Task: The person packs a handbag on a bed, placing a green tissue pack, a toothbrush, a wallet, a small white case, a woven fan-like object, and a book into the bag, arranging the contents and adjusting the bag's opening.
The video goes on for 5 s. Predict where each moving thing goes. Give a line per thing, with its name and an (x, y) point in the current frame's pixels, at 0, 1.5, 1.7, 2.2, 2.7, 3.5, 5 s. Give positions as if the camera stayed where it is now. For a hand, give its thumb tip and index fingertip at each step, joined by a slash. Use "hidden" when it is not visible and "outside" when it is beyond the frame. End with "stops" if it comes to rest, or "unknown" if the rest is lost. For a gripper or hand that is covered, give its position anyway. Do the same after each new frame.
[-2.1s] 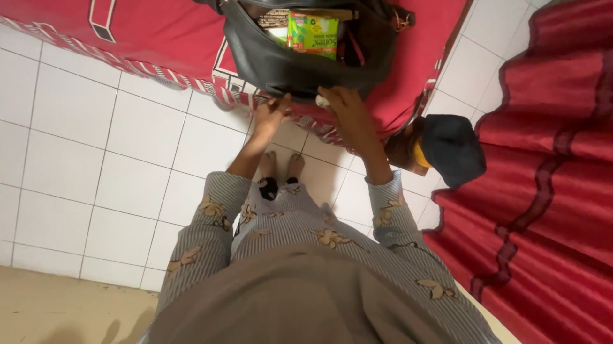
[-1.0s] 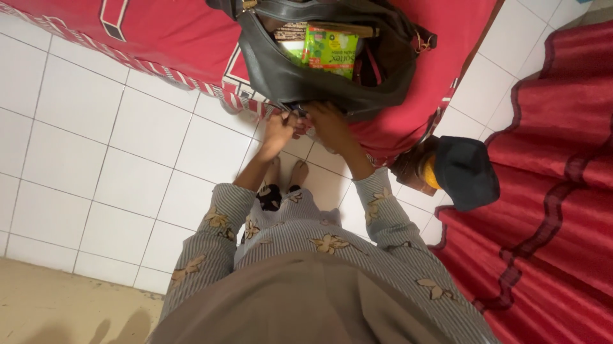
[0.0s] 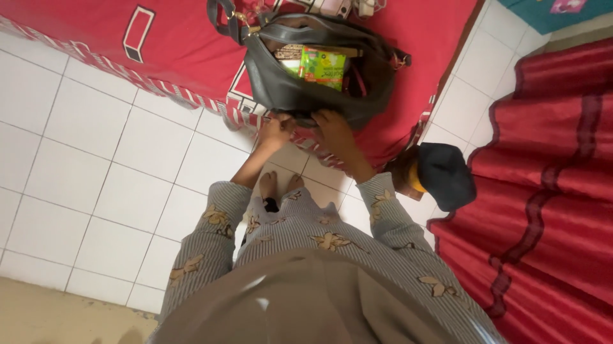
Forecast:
dark leather handbag: (321, 72) (299, 121) (303, 121) (357, 142) (353, 142) (320, 203) (320, 203)
translucent pink hair clip: hidden (237, 69) (237, 69) (237, 69) (237, 69) (237, 69) (295, 94)
left hand: (293, 123)/(289, 121) (258, 91)/(234, 74) (251, 87)/(239, 74) (288, 79)/(284, 56) (301, 105)/(280, 70) (223, 114)/(210, 89) (231, 98)/(234, 72)
right hand: (314, 130)/(312, 115) (362, 119)/(368, 95) (372, 126)/(372, 105) (398, 141)/(404, 121) (387, 129)/(397, 114) (258, 107)/(256, 97) (309, 110)/(304, 72)

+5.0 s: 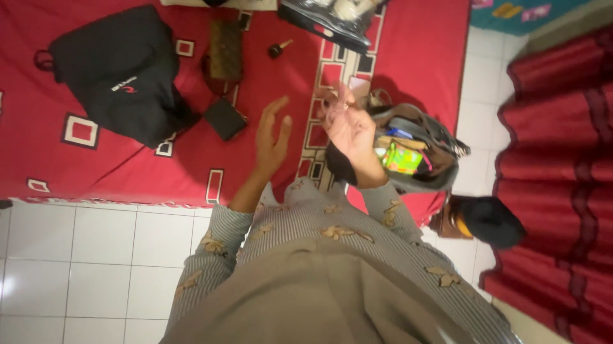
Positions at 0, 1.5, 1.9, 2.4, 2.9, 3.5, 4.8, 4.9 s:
dark leather handbag: (407, 151) (418, 131) (390, 116) (389, 120) (392, 118) (390, 115) (396, 125) (396, 125)
translucent pink hair clip: (334, 103) (476, 121) (432, 107) (400, 117) hidden hidden hidden hidden
left hand: (288, 118)/(285, 100) (360, 105)/(360, 90) (360, 101)/(369, 85) (363, 109)/(364, 97) (355, 128)/(359, 119) (358, 134)/(362, 132) (352, 132)/(350, 122) (351, 132)/(351, 121)
right hand: (349, 111)/(337, 85) (490, 124)/(493, 106) (439, 117)/(439, 107) (417, 120)/(420, 112) (362, 136)/(370, 117) (374, 143)/(361, 137) (458, 138)/(469, 133) (452, 138)/(467, 129)

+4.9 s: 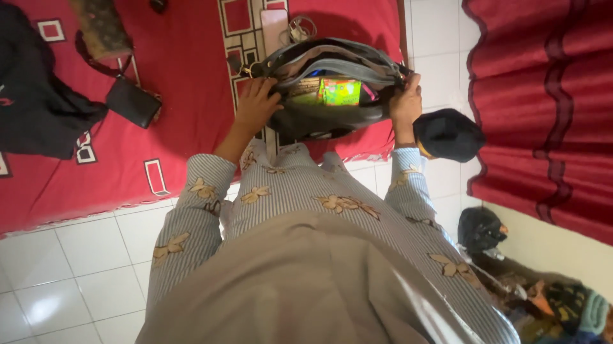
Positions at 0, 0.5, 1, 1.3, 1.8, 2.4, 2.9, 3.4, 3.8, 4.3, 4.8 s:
dark leather handbag: (329, 88) (318, 68) (309, 58) (307, 60) (381, 72) stops
white packet with green picture: hidden hidden hidden hidden outside outside outside outside outside (249, 3) (290, 36)
left hand: (281, 107)/(276, 96) (283, 119)/(280, 99) (260, 132)/(250, 113) (244, 127)/(235, 107) (192, 105)/(175, 80) (155, 10)/outside outside outside outside outside (213, 50)/(217, 26)
right hand: (397, 88)/(410, 75) (320, 98)/(327, 78) (305, 106)/(306, 85) (276, 108)/(274, 90) (222, 92)/(219, 58) (184, 5)/outside outside outside outside outside (284, 75)/(281, 75)

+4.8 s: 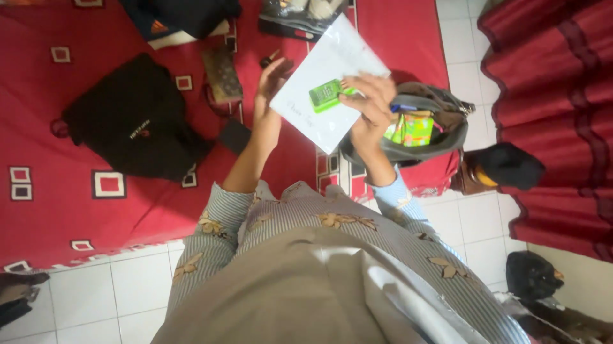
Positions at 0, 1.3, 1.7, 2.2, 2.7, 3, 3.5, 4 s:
dark leather handbag: (417, 124) (417, 124) (417, 124) (365, 142) (365, 132) (372, 126) (378, 129) (371, 135)
white packet with green picture: (330, 84) (486, 151) (485, 150) (408, 129) (362, 129) (346, 139) (360, 141) (374, 143)
green tissue pack: (414, 130) (414, 130) (414, 130) (414, 130) (371, 149) (383, 125) (376, 131) (374, 133)
left hand: (284, 82)/(287, 65) (347, 142)/(347, 127) (356, 133)/(359, 121) (370, 156)/(372, 150) (351, 161)/(353, 157) (366, 158)/(367, 156) (369, 155)/(369, 153) (364, 157)/(372, 149)
right hand: (343, 102)/(341, 101) (504, 179)/(507, 172) (498, 175)/(503, 167) (448, 147)/(445, 141) (399, 131)/(394, 125) (382, 140)/(375, 137) (381, 146)/(372, 145) (381, 134)/(380, 120)

